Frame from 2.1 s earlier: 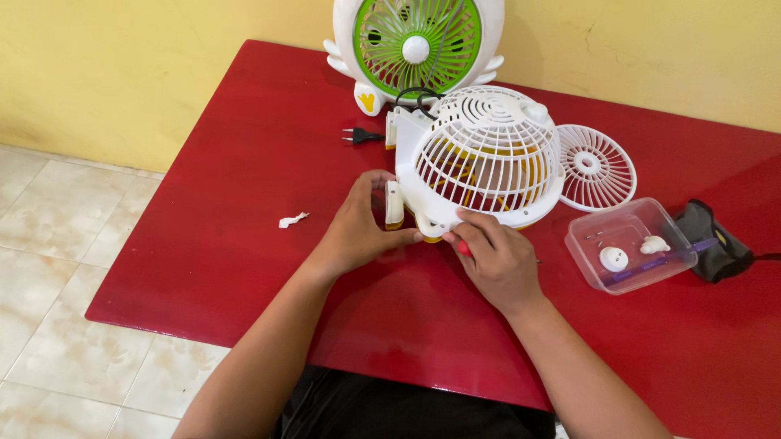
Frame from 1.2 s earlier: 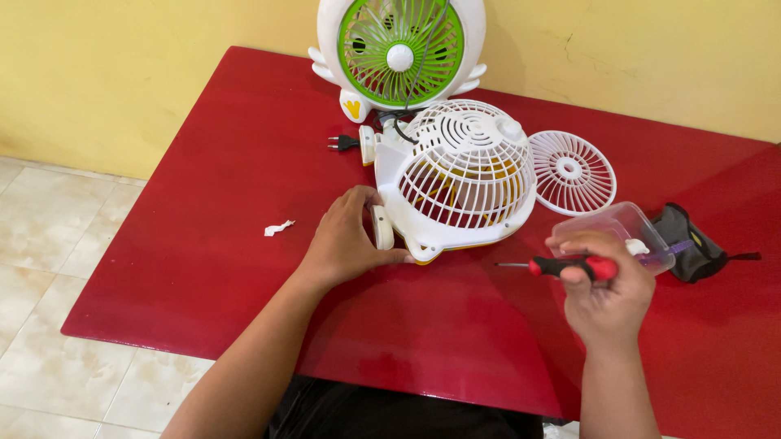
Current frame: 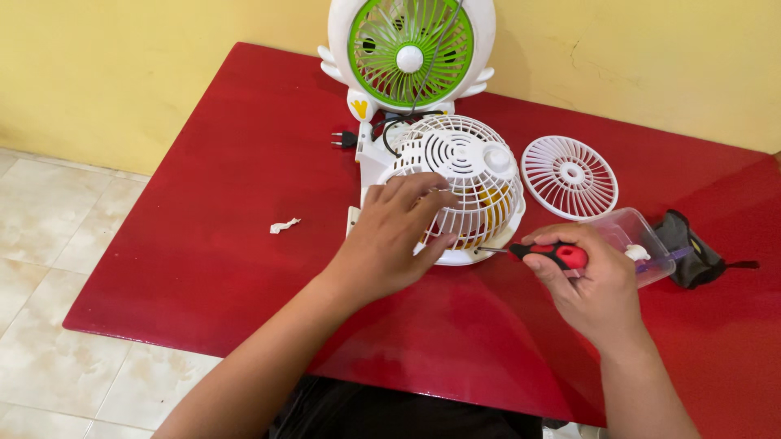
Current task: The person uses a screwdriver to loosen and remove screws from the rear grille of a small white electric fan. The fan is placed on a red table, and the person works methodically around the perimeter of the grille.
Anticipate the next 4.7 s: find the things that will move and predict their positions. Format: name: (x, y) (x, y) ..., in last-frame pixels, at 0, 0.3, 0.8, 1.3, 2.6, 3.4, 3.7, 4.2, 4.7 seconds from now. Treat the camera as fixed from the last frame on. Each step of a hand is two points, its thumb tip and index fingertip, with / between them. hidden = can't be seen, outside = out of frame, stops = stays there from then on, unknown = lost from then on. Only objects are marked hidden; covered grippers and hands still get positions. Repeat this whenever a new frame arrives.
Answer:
red and black screwdriver: (539, 254) (530, 243) (520, 237) (517, 233) (487, 224) (494, 228) (494, 233) (492, 227) (492, 225)
left hand: (448, 238)/(447, 200) (462, 235)/(464, 185) (449, 242)/(466, 187) (445, 245)/(464, 191) (434, 249)/(456, 194) stops
right hand: (527, 254)/(545, 238) (519, 242)/(531, 228) (503, 235)/(516, 221) (500, 231)/(511, 217) (466, 215)/(520, 222) (494, 244)/(497, 213) (498, 248)/(488, 225) (494, 236)/(490, 219) (495, 230)/(493, 216)

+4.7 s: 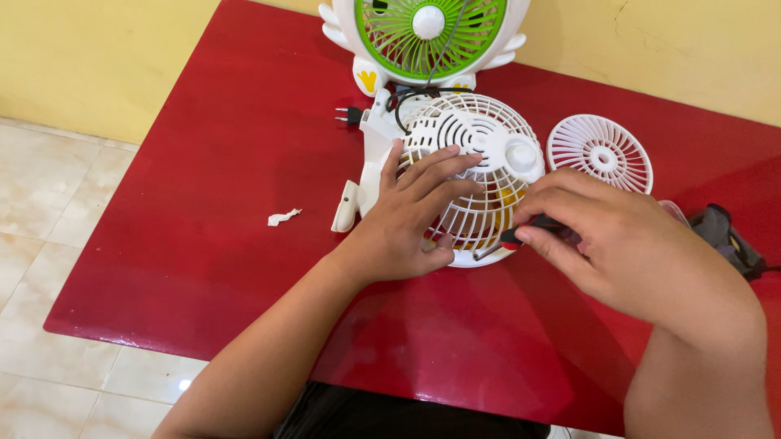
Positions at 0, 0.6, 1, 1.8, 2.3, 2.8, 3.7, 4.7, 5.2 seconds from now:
white electric fan with yellow trim: (458, 179) (458, 180) (456, 181) (457, 183) (457, 177) (460, 162) stops
red and black screwdriver: (521, 233) (518, 228) (507, 237) (508, 251) (513, 228) (522, 217) (529, 214) (533, 223) (519, 228)
left hand: (446, 244)/(478, 193) (446, 243)/(477, 194) (446, 243)/(477, 193) (448, 248)/(477, 194) (443, 246)/(474, 192) (448, 233)/(476, 191) (454, 252)/(440, 186) (435, 232)/(444, 178) (433, 230)/(441, 177)
right hand: (525, 239)/(522, 221) (514, 240)/(516, 220) (496, 229)/(527, 222) (505, 272)/(483, 239) (501, 232)/(524, 184) (540, 231)/(560, 193) (543, 235)/(562, 191) (527, 242)/(586, 201) (498, 252)/(542, 216)

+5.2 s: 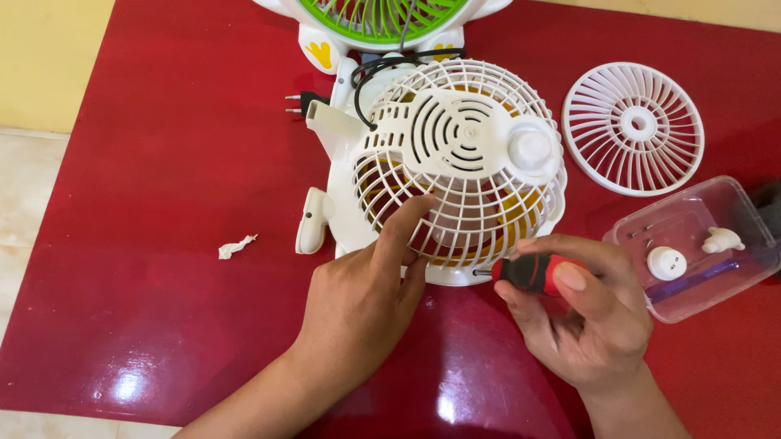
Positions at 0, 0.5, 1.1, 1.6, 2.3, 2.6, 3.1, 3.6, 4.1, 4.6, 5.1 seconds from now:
white electric fan with yellow trim: (449, 171) (448, 172) (447, 173) (444, 176) (443, 176) (443, 173) (441, 172) (443, 175) (442, 173) (441, 175) (431, 192)
red and black screwdriver: (526, 272) (535, 261) (532, 267) (531, 260) (530, 260) (531, 254) (530, 255) (530, 254) (534, 265) (538, 253) (523, 274)
left hand: (418, 261)/(420, 198) (416, 263)/(418, 197) (417, 264)/(417, 206) (419, 264)/(416, 212) (422, 262)/(416, 217) stops
right hand: (501, 296)/(558, 265) (568, 297)/(570, 247) (538, 290)/(592, 241) (555, 280)/(580, 230) (558, 282)/(582, 224) (549, 277)/(592, 217) (565, 280)/(588, 219) (567, 267)/(579, 229) (562, 277)/(585, 236) (551, 259)/(590, 199) (537, 263)/(551, 225)

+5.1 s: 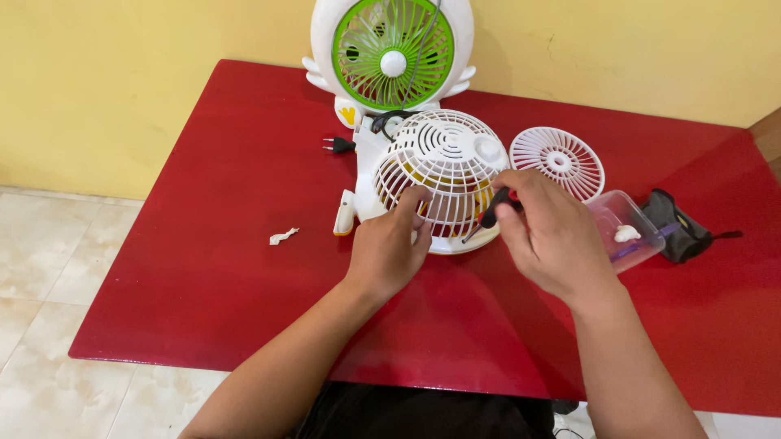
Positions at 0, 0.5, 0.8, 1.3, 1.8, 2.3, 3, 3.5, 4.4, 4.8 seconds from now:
white electric fan with yellow trim: (433, 180) (433, 184) (437, 180) (441, 177) (445, 179) (446, 178) (447, 174) (447, 174) (438, 174) (440, 176)
red and black screwdriver: (493, 212) (503, 226) (526, 246) (477, 287) (477, 286) (464, 301) (470, 292) (495, 280) (490, 277) (486, 282)
left hand: (426, 227)/(423, 197) (425, 225)/(424, 197) (427, 222)/(422, 194) (427, 220)/(425, 194) (429, 222)/(417, 214) (411, 223)/(401, 221) (415, 210)/(409, 211) (414, 208)/(408, 212) (446, 255)/(460, 227) (446, 254)/(449, 240)
right hand: (500, 205)/(505, 179) (516, 225)/(514, 195) (544, 243)/(563, 215) (495, 304)/(514, 289) (487, 305)/(505, 295) (462, 314)/(470, 290) (466, 300)/(468, 276) (487, 284)/(493, 263) (486, 282)/(489, 261) (479, 286)/(482, 266)

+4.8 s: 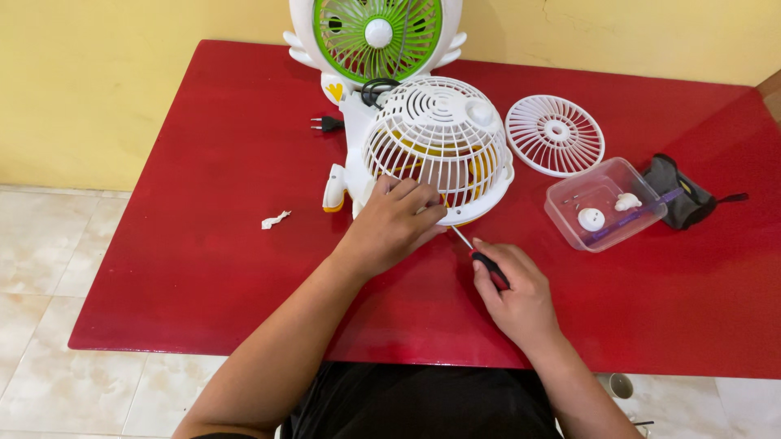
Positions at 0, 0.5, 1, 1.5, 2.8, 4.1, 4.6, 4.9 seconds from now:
red and black screwdriver: (481, 259) (479, 263) (527, 255) (522, 201) (571, 197) (506, 202) (506, 201) (501, 187)
left hand: (440, 232)/(442, 217) (439, 231)/(438, 224) (439, 230)/(438, 224) (434, 200)/(429, 183) (438, 186)/(434, 145) stops
right hand: (475, 263)/(477, 242) (474, 269)/(476, 247) (525, 263)/(524, 239) (514, 213)/(523, 187) (605, 194)/(609, 165) (504, 223)/(511, 173) (512, 209)/(509, 179) (522, 189)/(529, 154)

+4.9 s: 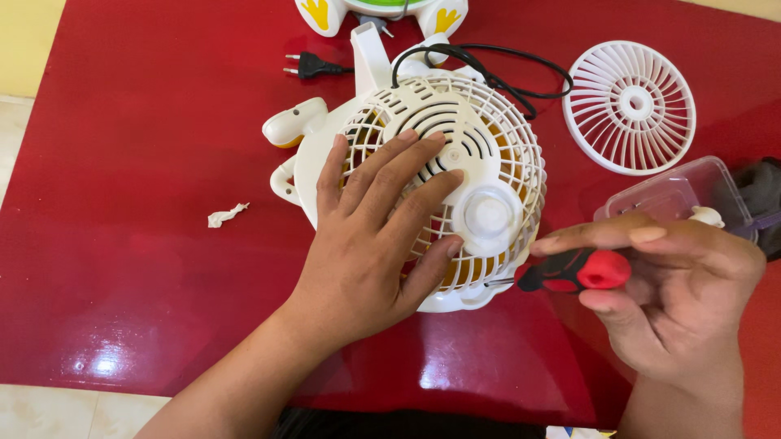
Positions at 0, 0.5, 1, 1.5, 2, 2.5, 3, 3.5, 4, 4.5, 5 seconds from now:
red and black screwdriver: (556, 274) (539, 268) (549, 289) (535, 295) (545, 287) (561, 269) (558, 261) (559, 266) (564, 265) (569, 266) (558, 257)
right hand: (595, 294)/(622, 229) (569, 297)/(586, 251) (607, 309)/(592, 283) (577, 344)/(561, 278) (557, 312)/(580, 268) (616, 281)/(628, 244) (595, 280)/(605, 221) (612, 285)/(614, 239) (633, 272)/(622, 231) (647, 270)/(639, 232) (604, 279)/(631, 231)

